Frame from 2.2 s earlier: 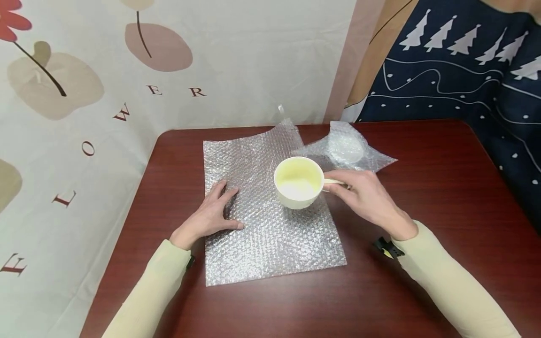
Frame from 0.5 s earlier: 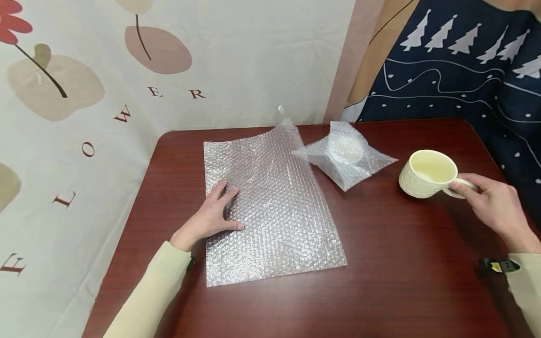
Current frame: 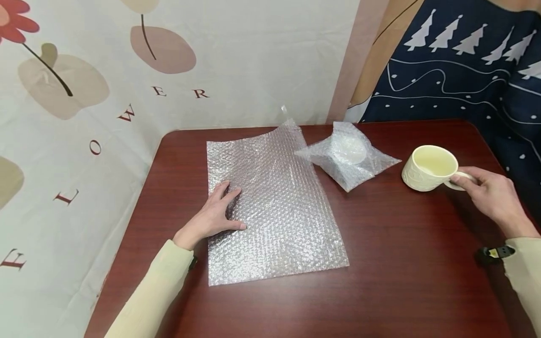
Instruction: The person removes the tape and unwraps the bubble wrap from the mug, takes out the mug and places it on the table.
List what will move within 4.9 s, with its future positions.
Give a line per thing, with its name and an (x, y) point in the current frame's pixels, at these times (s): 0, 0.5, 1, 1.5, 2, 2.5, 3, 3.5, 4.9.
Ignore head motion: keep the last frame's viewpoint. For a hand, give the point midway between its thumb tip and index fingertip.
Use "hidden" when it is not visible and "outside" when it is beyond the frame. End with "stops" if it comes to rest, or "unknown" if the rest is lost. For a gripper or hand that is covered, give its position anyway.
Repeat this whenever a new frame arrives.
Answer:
bubble wrap sheet: (271, 208) (271, 208) (271, 208) (271, 208) (261, 207) (245, 200) (228, 195) (217, 192) (211, 192)
left hand: (234, 208) (234, 208) (236, 200) (256, 210) (250, 212) (233, 207) (216, 202) (206, 200) (259, 174)
right hand: (447, 173) (448, 171) (476, 170) (420, 185) (392, 192) (384, 194) (387, 188) (388, 183) (354, 145)

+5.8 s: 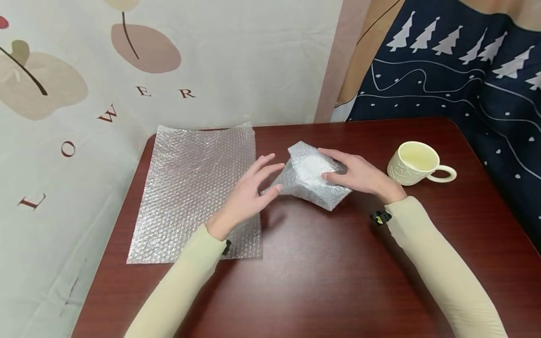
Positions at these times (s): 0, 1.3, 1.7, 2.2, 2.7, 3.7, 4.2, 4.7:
left hand: (275, 175) (296, 186) stops
right hand: (314, 163) (334, 169) (321, 192) (318, 191) (316, 191) (314, 193) (315, 193) (316, 187)

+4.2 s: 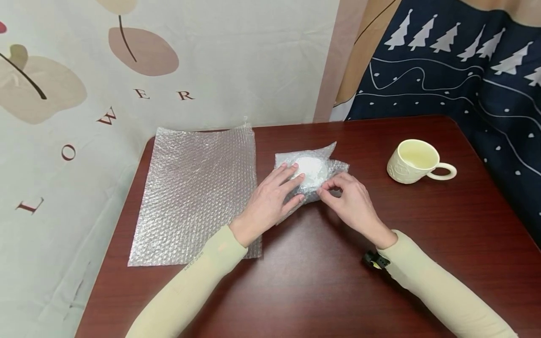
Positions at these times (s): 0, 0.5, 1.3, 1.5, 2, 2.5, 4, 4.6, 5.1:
right hand: (315, 192) (316, 187) (316, 180) (316, 177) (317, 174) (320, 157) (332, 174) (339, 190) (342, 205)

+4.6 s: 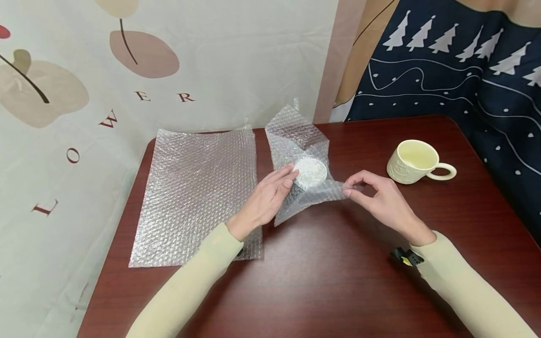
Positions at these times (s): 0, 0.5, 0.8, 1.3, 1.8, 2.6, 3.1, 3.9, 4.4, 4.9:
bubble wrap sheet: (304, 173) (305, 174) (307, 179) (308, 186) (309, 189) (311, 191) (310, 191) (312, 192) (313, 192) (318, 192)
right hand: (339, 190) (342, 205) (343, 220) (344, 239) (344, 248) (319, 190) (309, 192) (314, 187) (328, 177) (344, 174)

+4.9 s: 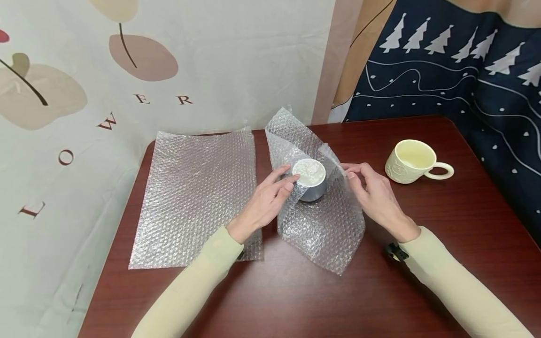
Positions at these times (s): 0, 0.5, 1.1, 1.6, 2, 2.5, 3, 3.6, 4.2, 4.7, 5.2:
left hand: (287, 180) (287, 180) (287, 180) (287, 180) (287, 180) (287, 180) (288, 181) (293, 187) (274, 180) (249, 175) (228, 174)
right hand: (341, 174) (359, 174) (373, 180) (379, 188) (389, 189) (359, 173) (325, 171) (317, 170) stops

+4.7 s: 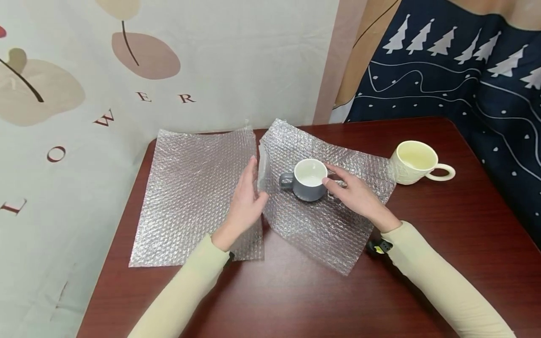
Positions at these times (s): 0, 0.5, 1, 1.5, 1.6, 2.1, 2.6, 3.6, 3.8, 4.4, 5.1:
bubble wrap sheet: (321, 194) (315, 194) (313, 195) (309, 195) stops
gray mug with white interior: (310, 180) (310, 180) (310, 180) (310, 180) (310, 180) (310, 180) (315, 181) (321, 177) (322, 177) (322, 178) (326, 181)
left hand: (250, 175) (229, 174) (218, 170) (269, 188) (269, 190) (265, 203) (264, 205) unknown
right hand: (318, 171) (318, 172) (318, 172) (319, 169) (318, 168) (303, 173) (307, 175) (317, 171) (320, 170) (321, 178) (340, 183)

